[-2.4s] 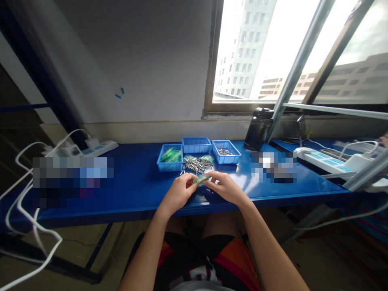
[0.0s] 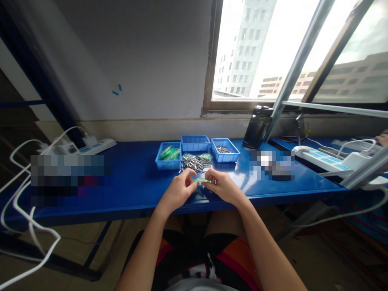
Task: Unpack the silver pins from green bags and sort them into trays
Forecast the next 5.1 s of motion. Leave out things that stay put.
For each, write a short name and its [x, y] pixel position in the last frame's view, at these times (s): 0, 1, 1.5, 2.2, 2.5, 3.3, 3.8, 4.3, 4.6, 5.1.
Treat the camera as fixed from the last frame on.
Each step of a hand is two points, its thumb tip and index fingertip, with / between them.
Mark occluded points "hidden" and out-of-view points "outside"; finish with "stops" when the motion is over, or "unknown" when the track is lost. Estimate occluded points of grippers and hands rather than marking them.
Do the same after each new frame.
small green plastic bag: [202, 181] [202, 179] [201, 176] stops
left hand: [198, 182]/[197, 181] [199, 181]/[196, 185] [198, 178]/[196, 182] [196, 177]/[196, 181] [196, 178]/[196, 181] [196, 176]/[197, 178] [195, 173]/[199, 173] [196, 179]/[195, 165] stops
right hand: [203, 183]/[208, 183] [203, 181]/[206, 183] [205, 179]/[205, 180] [204, 179]/[206, 181] [204, 179]/[206, 180] [206, 175]/[208, 178] [211, 174]/[205, 175] [206, 178]/[205, 177] stops

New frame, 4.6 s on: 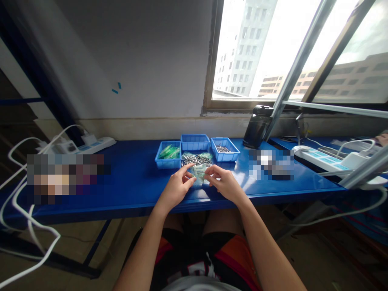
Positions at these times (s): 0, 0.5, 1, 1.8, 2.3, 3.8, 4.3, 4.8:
left hand: [196, 177]/[196, 165] [194, 177]/[197, 164] [197, 178]/[199, 180] [196, 176]/[195, 172] [193, 177]/[193, 163] [196, 175]/[194, 185] [196, 175]/[195, 183] [198, 176]/[199, 178]

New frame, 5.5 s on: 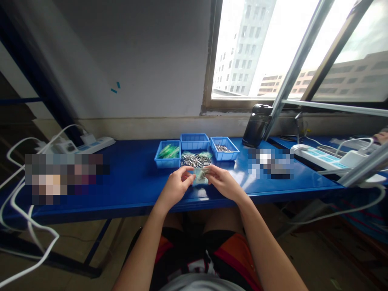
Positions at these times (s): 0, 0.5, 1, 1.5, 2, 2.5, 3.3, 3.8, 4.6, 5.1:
small green plastic bag: [199, 175] [170, 139] [170, 149] hidden hidden hidden hidden hidden hidden hidden
small green plastic bag: [206, 155] [206, 155] [205, 155] [204, 151] [199, 169] [199, 179] stops
left hand: [195, 174]/[196, 170] [167, 146]/[168, 146] [169, 150]/[166, 154] [202, 198]/[208, 185] [196, 172]/[191, 165] [197, 175]/[200, 177] [198, 180]/[200, 178] [197, 181]/[198, 180] stops
right hand: [206, 175]/[201, 171] [205, 172]/[202, 169] [208, 158]/[208, 159] [211, 153]/[210, 154] [208, 170]/[207, 173] [205, 177]/[202, 178] [204, 179]/[204, 181] [201, 184]/[208, 188] [202, 180]/[207, 185] [204, 177]/[212, 185]

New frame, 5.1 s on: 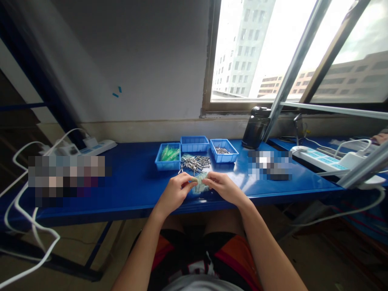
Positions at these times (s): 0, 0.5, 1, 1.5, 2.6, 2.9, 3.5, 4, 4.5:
left hand: [197, 182]/[199, 184] [197, 182]/[200, 184] [197, 182]/[199, 184] [197, 182]/[199, 184] [192, 181]/[198, 178] [194, 182]/[198, 176] [197, 181]/[195, 190] [197, 179]/[195, 188] [195, 181]/[194, 172]
right hand: [203, 179]/[211, 187] [204, 179]/[213, 187] [204, 179]/[212, 187] [204, 180]/[212, 187] [207, 177]/[204, 175] [209, 180]/[201, 176] [204, 179]/[210, 189] [204, 177]/[205, 181] [207, 178]/[204, 177]

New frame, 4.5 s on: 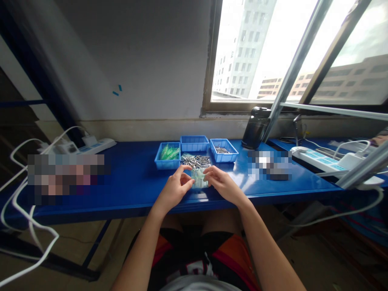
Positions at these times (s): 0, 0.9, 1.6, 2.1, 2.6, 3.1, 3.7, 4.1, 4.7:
left hand: [194, 180]/[194, 171] [196, 180]/[196, 186] [197, 179]/[198, 185] [201, 184]/[205, 182] [196, 179]/[198, 178] [192, 178]/[196, 178] [191, 181]/[193, 181] [197, 183]/[200, 175] [194, 179]/[195, 181]
right hand: [207, 177]/[204, 176] [205, 176]/[207, 184] [205, 176]/[205, 180] [204, 176]/[201, 182] [204, 179]/[201, 181] [209, 176]/[200, 172] [210, 181]/[199, 180] [201, 182]/[198, 177] [205, 177]/[201, 178]

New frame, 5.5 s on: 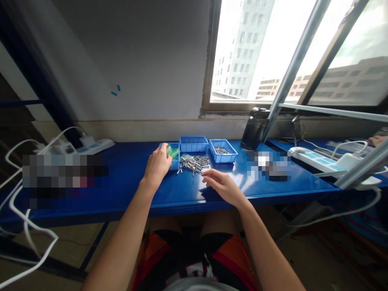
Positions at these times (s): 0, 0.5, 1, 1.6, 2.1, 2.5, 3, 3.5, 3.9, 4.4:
small green plastic bag: [187, 157] [187, 157] [187, 157] [187, 157] [187, 157] [187, 157] [186, 156] [187, 154] [195, 150] [199, 179]
left hand: [169, 156]/[170, 148] [173, 159]/[168, 157] [192, 188]/[195, 187] [193, 182]/[195, 183] [193, 186]/[191, 188] [188, 188]/[189, 190] [192, 184]/[187, 191] [192, 183]/[190, 190] [192, 182]/[193, 184] [197, 184]/[197, 189]
right hand: [206, 178]/[201, 178] [206, 178]/[201, 178] [206, 178]/[202, 178] [206, 178]/[202, 178] [206, 177]/[202, 178] [201, 166]/[198, 166] [185, 157]/[188, 154] [189, 154]/[188, 152] [196, 147]/[193, 143] [203, 174]/[206, 178]

